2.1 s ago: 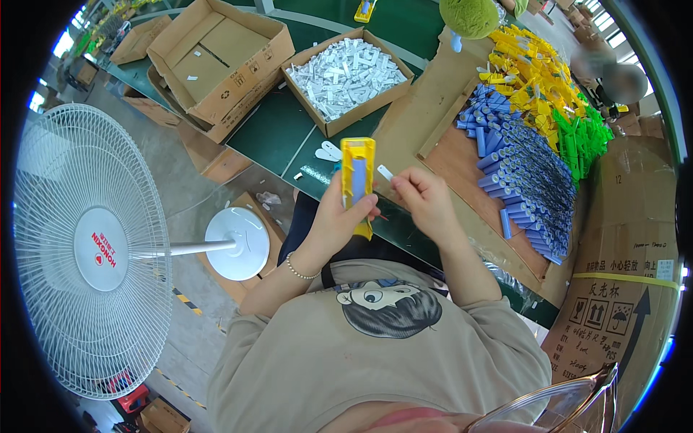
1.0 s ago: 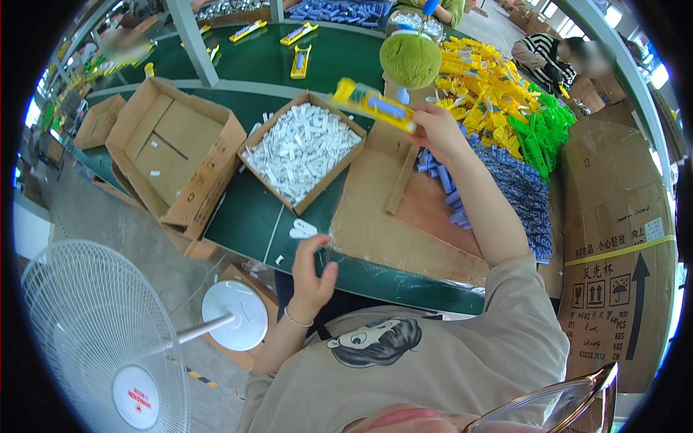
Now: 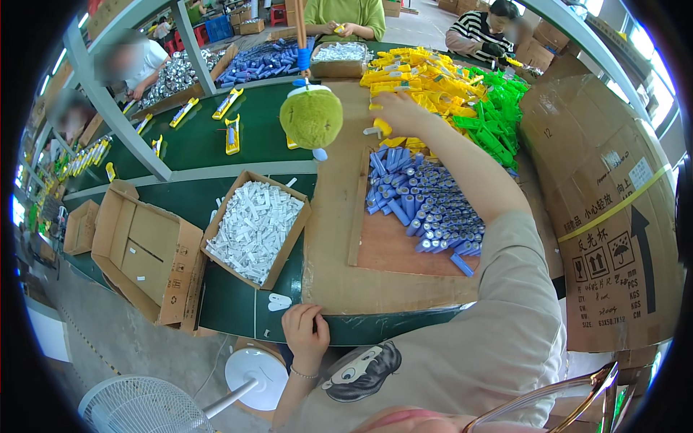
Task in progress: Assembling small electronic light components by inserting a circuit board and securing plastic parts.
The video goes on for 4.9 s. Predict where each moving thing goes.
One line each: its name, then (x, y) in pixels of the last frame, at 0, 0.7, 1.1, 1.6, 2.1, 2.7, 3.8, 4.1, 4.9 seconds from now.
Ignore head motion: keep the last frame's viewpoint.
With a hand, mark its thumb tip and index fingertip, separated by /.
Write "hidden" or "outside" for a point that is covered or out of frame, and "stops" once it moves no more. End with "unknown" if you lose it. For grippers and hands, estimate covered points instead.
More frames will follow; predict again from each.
yellow plastic light housing: (382, 126) (414, 260) (408, 246) hidden hidden hidden hidden hidden hidden
heap of yellow plastic housings: (424, 87) (424, 87) (424, 87) (415, 101) (408, 101) (416, 90) (421, 111) (402, 115) (397, 108)
left hand: (319, 317)/(319, 309) (403, 292)/(395, 253) (389, 289)/(371, 249) (371, 321)/(367, 296) (370, 316)/(367, 291) (370, 318)/(368, 295) (365, 315)/(367, 297) (361, 313)/(365, 297) (377, 314)/(369, 286)
right hand: (393, 135)/(378, 120) (430, 275)/(417, 230) (439, 242)/(413, 223) (422, 62)/(425, 62) (382, 110)/(388, 108) (313, 109)/(318, 102) (449, 87)/(455, 94) (423, 92)/(428, 91) (418, 114)/(411, 104)

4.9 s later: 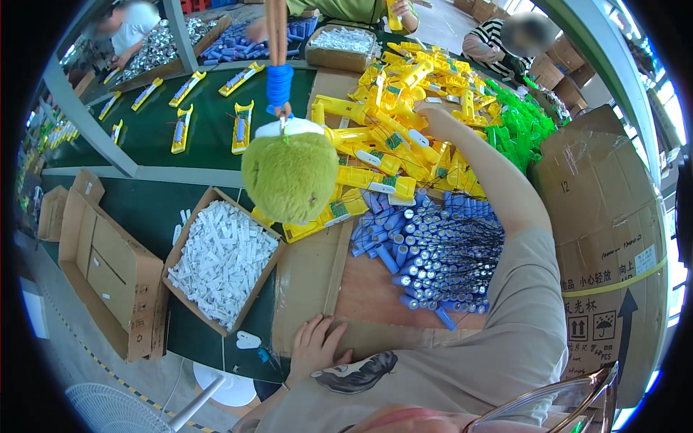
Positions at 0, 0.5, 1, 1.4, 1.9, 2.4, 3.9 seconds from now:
yellow plastic light housing: hidden (451, 213) (339, 376) (268, 391) (327, 360) (341, 358) (352, 414)
left hand: (350, 353)/(343, 327) (336, 351)/(329, 329) (308, 387)/(353, 344) (267, 418)/(254, 362) (317, 371)/(320, 337) (331, 373)/(332, 341) (357, 403)/(353, 358)
right hand: (423, 129)/(417, 116) (475, 215)/(476, 212) (386, 391)/(387, 398) (335, 410)/(309, 370) (428, 412)/(378, 378) (378, 385)/(372, 390) (365, 396)/(344, 377)

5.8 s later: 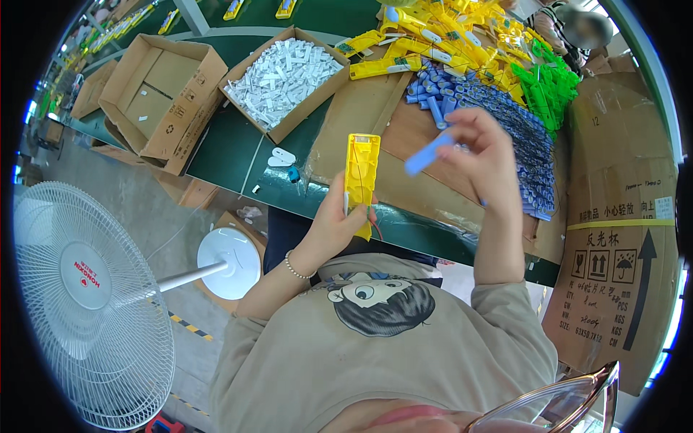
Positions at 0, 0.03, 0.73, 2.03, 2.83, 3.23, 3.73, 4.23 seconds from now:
yellow plastic light housing: (362, 182) (363, 182) (365, 180) (248, 187) (273, 171) (279, 149) (337, 11) (321, 11)
blue cylindrical battery: (429, 154) (419, 167) (371, 184) (245, 180) (274, 161) (277, 133) (335, 10) (326, 7)
small white plastic clip: hidden hidden hidden (294, 88) (286, 140) hidden hidden hidden
left hand: (364, 208)/(366, 175) (366, 208)/(367, 175) (367, 208)/(364, 176) (279, 191)/(280, 173) (310, 180)/(308, 164) (291, 186)/(308, 164) (326, 196)/(317, 172) (322, 191)/(317, 170)
right hand: (446, 139)/(449, 128) (433, 154)/(438, 142) (378, 180)/(383, 165) (301, 86)/(293, 85) (295, 139)/(300, 130) (314, 106)/(305, 107) (344, 23)/(347, 27) (385, 48)/(365, 36)

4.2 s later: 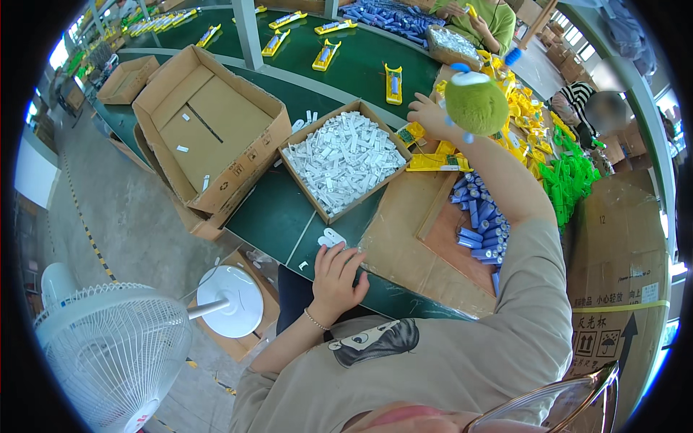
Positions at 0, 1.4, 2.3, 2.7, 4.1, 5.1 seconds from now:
yellow plastic light housing: hidden (337, 242) (376, 262) (391, 279) (403, 302) (395, 279)
left hand: (362, 275)/(363, 256) (353, 281)/(334, 237) (387, 299)/(376, 257) (402, 318)/(396, 271) (399, 308)/(373, 262) (397, 307)/(391, 271)
right hand: (432, 135)/(416, 119) (422, 308)/(422, 295) (452, 297)/(460, 283) (423, 279)/(422, 261) (413, 289)/(413, 249) (406, 289)/(410, 258)

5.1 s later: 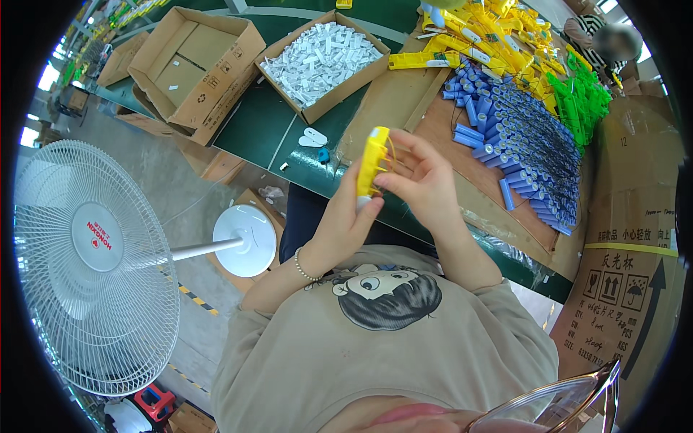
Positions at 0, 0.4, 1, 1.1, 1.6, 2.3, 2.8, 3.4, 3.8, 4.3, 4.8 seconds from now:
yellow plastic light housing: (371, 166) (355, 156) (360, 171) (359, 171) (370, 170) (368, 170) (314, 178) (284, 168) (296, 145) (339, 162) (353, 172)
blue cylindrical battery: hidden hidden (460, 128) (460, 126) (428, 131) (371, 167) (313, 169) (279, 159) (290, 136) (340, 152) (358, 164)
small white plastic clip: hidden hidden hidden hidden hidden hidden hidden (327, 78) (334, 150) (381, 122) (361, 133)
left hand: (378, 200)/(369, 159) (364, 184)/(355, 154) (365, 186)/(369, 161) (365, 185)/(367, 158) (379, 191)/(371, 149) (374, 196)/(368, 153) (325, 187)/(327, 163) (296, 173)/(288, 150) (322, 153)/(312, 131) (350, 168)/(345, 149) (362, 184)/(360, 162)
right hand: (383, 173)/(386, 140) (367, 201)/(378, 200) (469, 134)/(471, 133) (468, 135)/(470, 135) (425, 135)/(428, 114) (376, 160)/(386, 142) (339, 95)/(338, 85) (329, 83)/(330, 78) (342, 156)/(339, 151) (387, 133)/(382, 127) (370, 132)/(376, 132)

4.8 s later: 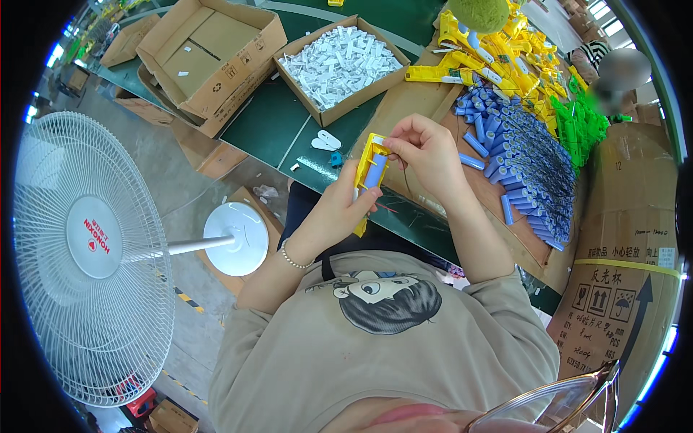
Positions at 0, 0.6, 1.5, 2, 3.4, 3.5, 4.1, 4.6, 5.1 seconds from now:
yellow plastic light housing: (369, 179) (384, 46) (391, 9) stops
yellow plastic light housing: (439, 75) (439, 75) (433, 80) (420, 148) (354, 134) (349, 132) (354, 138) (376, 152) (403, 181)
blue cylindrical battery: (375, 171) (401, 41) (391, 9) stops
left hand: (375, 191)/(373, 169) (340, 169)/(328, 135) (352, 176)/(353, 157) (397, 182)/(392, 124) (357, 171)/(361, 136) (354, 169)/(359, 137) (353, 169)/(356, 139) (370, 182)/(374, 151) (390, 216)/(402, 182)
right hand: (389, 141)/(393, 141) (426, 40)/(419, 42) (449, 94)/(439, 75) (397, 173)/(418, 122) (469, 203)/(468, 191) (467, 177)/(466, 166) (461, 183)/(457, 161) (479, 170)/(454, 159) (444, 180)/(443, 163)

